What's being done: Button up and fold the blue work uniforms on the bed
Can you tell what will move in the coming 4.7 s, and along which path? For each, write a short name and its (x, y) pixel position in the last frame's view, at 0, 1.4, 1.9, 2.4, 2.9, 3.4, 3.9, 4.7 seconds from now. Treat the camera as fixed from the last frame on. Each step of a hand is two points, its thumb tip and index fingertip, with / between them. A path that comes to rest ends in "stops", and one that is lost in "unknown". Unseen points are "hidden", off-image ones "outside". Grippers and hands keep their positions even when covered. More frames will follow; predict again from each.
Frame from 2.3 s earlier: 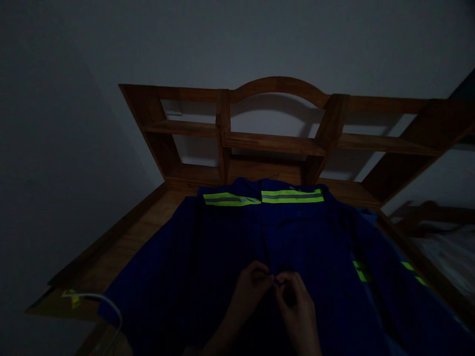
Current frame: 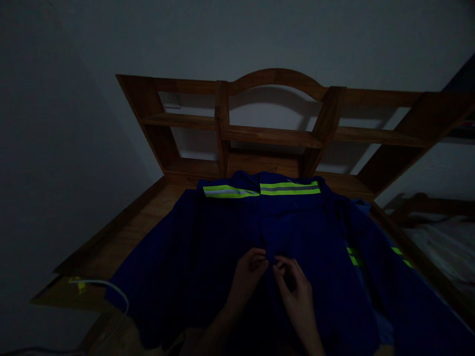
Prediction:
dark blue work jacket with reflective stripes: (266, 251) (264, 259) (266, 258) (266, 257) (264, 257) (259, 259) stops
left hand: (271, 262)/(268, 255) outside/(270, 330) (253, 338)/(261, 319) (257, 328)/(267, 324) (267, 293)/(271, 289) (260, 290)/(270, 293) (265, 291)/(267, 285) (261, 292)/(265, 288)

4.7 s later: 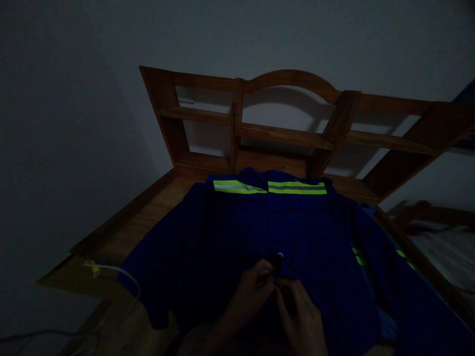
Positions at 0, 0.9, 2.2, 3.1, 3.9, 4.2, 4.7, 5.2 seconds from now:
dark blue work jacket with reflective stripes: (270, 248) (270, 249) (272, 253) (272, 258) (271, 259) (266, 250) (269, 253) (268, 247)
left hand: (272, 281)/(276, 278) (275, 280)/(278, 274) (206, 235)/(195, 227) (173, 228)/(183, 217) (193, 233)/(195, 234) unknown
right hand: (283, 294)/(277, 286) (286, 282)/(284, 286) (385, 278)/(385, 272) (384, 256)/(380, 248) (382, 261)/(378, 253) (371, 218)/(372, 219) (304, 288)/(293, 269) (277, 301)/(266, 287)

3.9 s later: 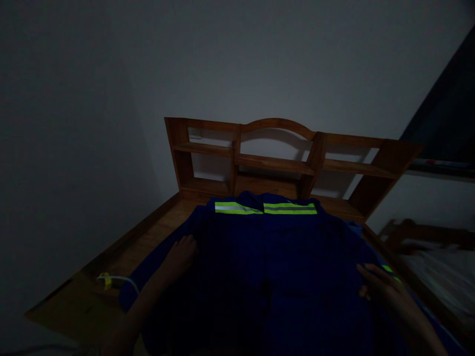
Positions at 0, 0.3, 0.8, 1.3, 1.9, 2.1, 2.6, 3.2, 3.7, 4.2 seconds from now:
dark blue work jacket with reflective stripes: (266, 273) (262, 264) (263, 263) stops
right hand: (359, 269)/(360, 265) (345, 230)/(348, 232) (292, 294)/(283, 277) (272, 313)/(262, 300) (284, 286)/(279, 285) (294, 283)/(290, 280) (293, 283)/(290, 285) (283, 291)/(278, 290) (282, 293)/(277, 288) (285, 291)/(284, 310)

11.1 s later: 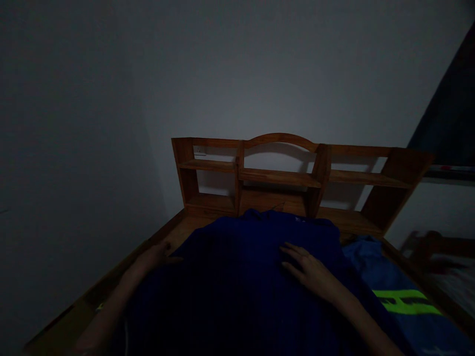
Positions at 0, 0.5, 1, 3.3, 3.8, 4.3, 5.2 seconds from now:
dark blue work jacket with reflective stripes: (256, 285) (256, 284) (259, 288) (277, 287) (274, 277) (271, 269) (272, 267)
right hand: (287, 264)/(281, 248) (262, 257)/(259, 243) (259, 258)/(258, 242) unknown

